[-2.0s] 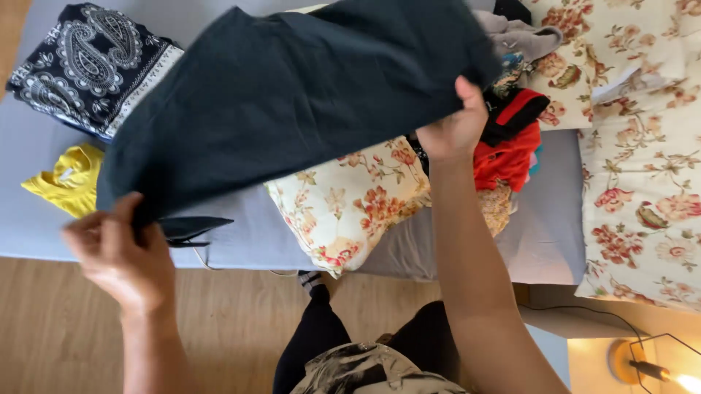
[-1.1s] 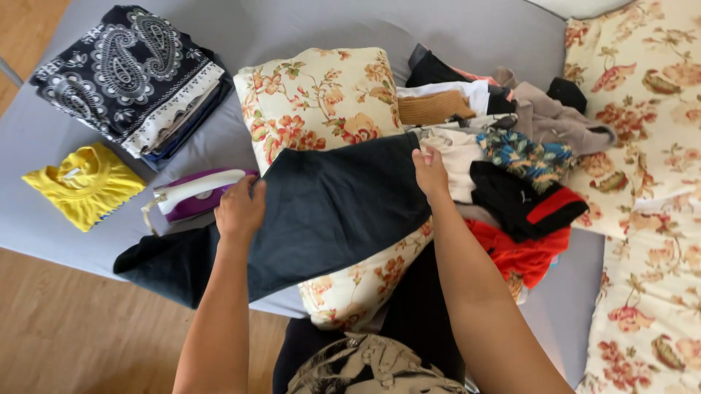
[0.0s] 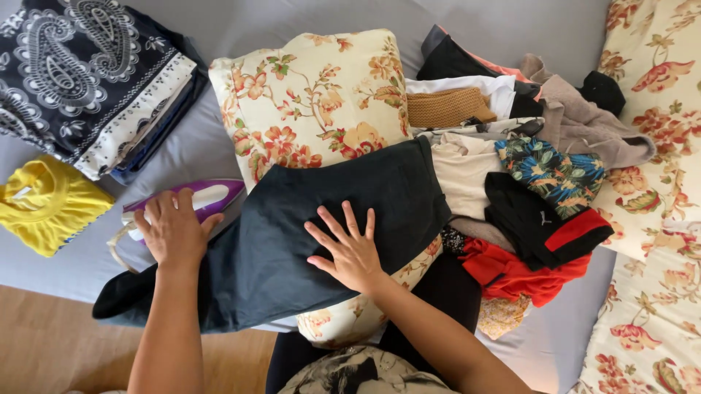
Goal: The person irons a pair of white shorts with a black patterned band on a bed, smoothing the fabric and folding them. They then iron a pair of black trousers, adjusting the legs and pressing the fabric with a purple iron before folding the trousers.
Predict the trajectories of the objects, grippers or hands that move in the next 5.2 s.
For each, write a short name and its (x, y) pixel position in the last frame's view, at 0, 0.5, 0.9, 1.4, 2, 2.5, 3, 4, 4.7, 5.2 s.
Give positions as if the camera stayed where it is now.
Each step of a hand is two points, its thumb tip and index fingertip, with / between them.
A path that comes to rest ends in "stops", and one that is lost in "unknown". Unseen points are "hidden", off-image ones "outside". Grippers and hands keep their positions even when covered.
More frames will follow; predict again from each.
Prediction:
black trousers: (296, 239) (310, 252) (336, 240) (349, 230) (346, 231) (339, 241) (351, 248) (400, 209) (364, 226) (370, 244)
purple and white iron: (188, 205) (104, 178) (316, 218) (310, 221) (295, 259) (275, 248) (275, 283) (357, 253) (262, 237) (165, 237)
left hand: (221, 217)/(189, 195) (100, 198)/(71, 201) (319, 227)/(301, 193) (327, 219)/(303, 207) (312, 251)/(285, 242) (290, 233)/(257, 231) (289, 274)/(251, 260) (369, 252)/(356, 236) (274, 229)/(251, 214) (193, 231)/(181, 214)
right hand: (309, 256)/(308, 222) (375, 283)/(379, 267) (408, 260)/(408, 270) (405, 260)/(409, 252) (406, 257)/(409, 248) (427, 251)/(411, 244) (443, 212)/(419, 201) (405, 248)/(405, 245) (355, 273)/(358, 267) (339, 306)/(338, 296)

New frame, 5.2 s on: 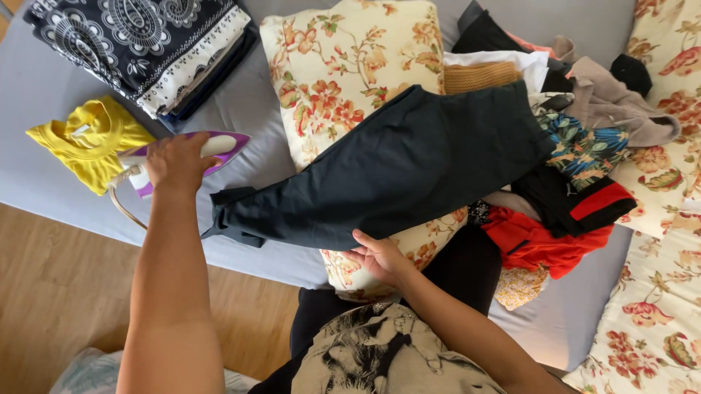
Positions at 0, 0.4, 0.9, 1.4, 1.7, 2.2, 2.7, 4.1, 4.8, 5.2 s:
black trousers: (383, 175) (391, 175) (354, 188) (367, 180) (397, 177) (470, 167) outside (378, 138) (372, 148) (372, 149)
left hand: (215, 159)/(205, 142) (266, 184)/(251, 161) (195, 221)/(199, 218) (319, 160)/(313, 153) (359, 161)/(339, 160) (373, 149)/(385, 113) (378, 317)/(346, 252) (343, 197)/(330, 198) (339, 203)/(323, 207) (336, 207)/(326, 211)
right hand: (350, 231)/(349, 225) (351, 243)/(350, 234) (334, 236)/(329, 241) (391, 231)/(393, 242) (400, 228)/(406, 230) (525, 230)/(614, 182) unknown

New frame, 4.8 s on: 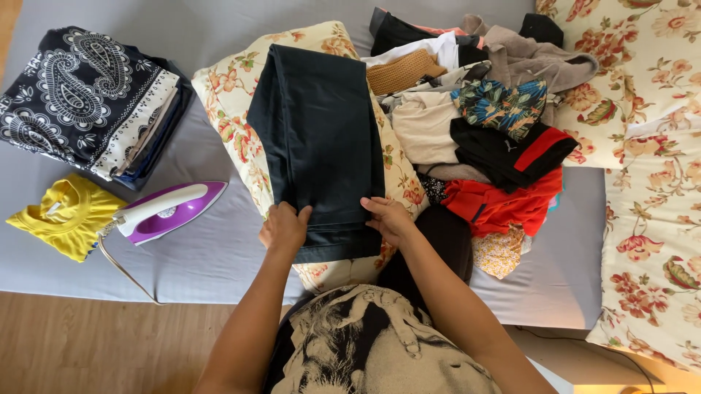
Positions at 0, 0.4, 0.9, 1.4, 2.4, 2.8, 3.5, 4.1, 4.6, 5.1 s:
black trousers: (320, 151) (321, 153) (323, 150) (323, 149) (322, 147) (319, 157) (315, 151) (313, 148) (320, 159) (314, 167)
purple and white iron: (170, 210) (170, 210) (170, 210) (170, 210) (170, 210) (170, 210) (170, 210) (170, 210) (182, 206) (334, 183)
left hand: (305, 209)/(293, 217) (305, 213)/(298, 221) (263, 222)/(274, 187) (273, 177)/(307, 161) (286, 172)/(286, 178) (277, 178)/(279, 190) (301, 144)/(284, 120) (302, 137)/(284, 113) (193, 211)/(176, 201) (341, 186)/(322, 171)
right hand: (363, 199)/(366, 200) (368, 195)/(368, 198) (365, 206)/(377, 195) (387, 187)/(360, 175) (382, 134)/(372, 141) (371, 166)/(372, 163) (344, 145)/(355, 121) (333, 146)/(339, 118) (358, 151)/(373, 152) (359, 182)/(373, 185)

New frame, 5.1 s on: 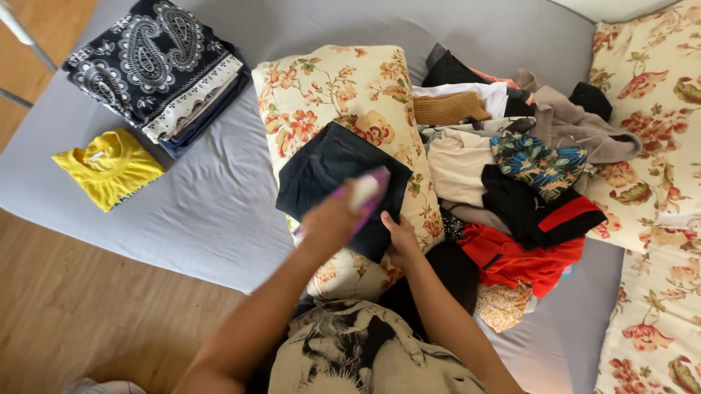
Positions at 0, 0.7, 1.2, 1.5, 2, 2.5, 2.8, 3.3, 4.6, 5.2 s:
black trousers: (337, 181) (344, 186) (440, 177) (407, 166) (367, 205) (360, 196) (354, 183) (351, 195) (343, 102) (352, 179)
purple and white iron: (356, 202) (312, 231) (287, 228) (276, 223) (349, 194) (331, 196) (364, 213) (367, 189) (245, 232) (288, 225)
left hand: (361, 207)/(346, 188) (315, 229)/(307, 207) (290, 212)/(267, 198) (271, 206)/(245, 194) (353, 199)/(336, 171) (341, 189)/(324, 170) (366, 213)/(368, 193) (377, 191)/(376, 169) (246, 221)/(230, 208) (285, 203)/(276, 183)
right hand: (378, 206)/(389, 211) (376, 208)/(383, 205) (457, 169)/(463, 158) (365, 219)/(365, 199) (408, 218)/(401, 230) (397, 215)/(397, 219) (400, 215)/(400, 216) (407, 210)/(405, 213) (367, 140)/(359, 138) (354, 234)/(340, 216)

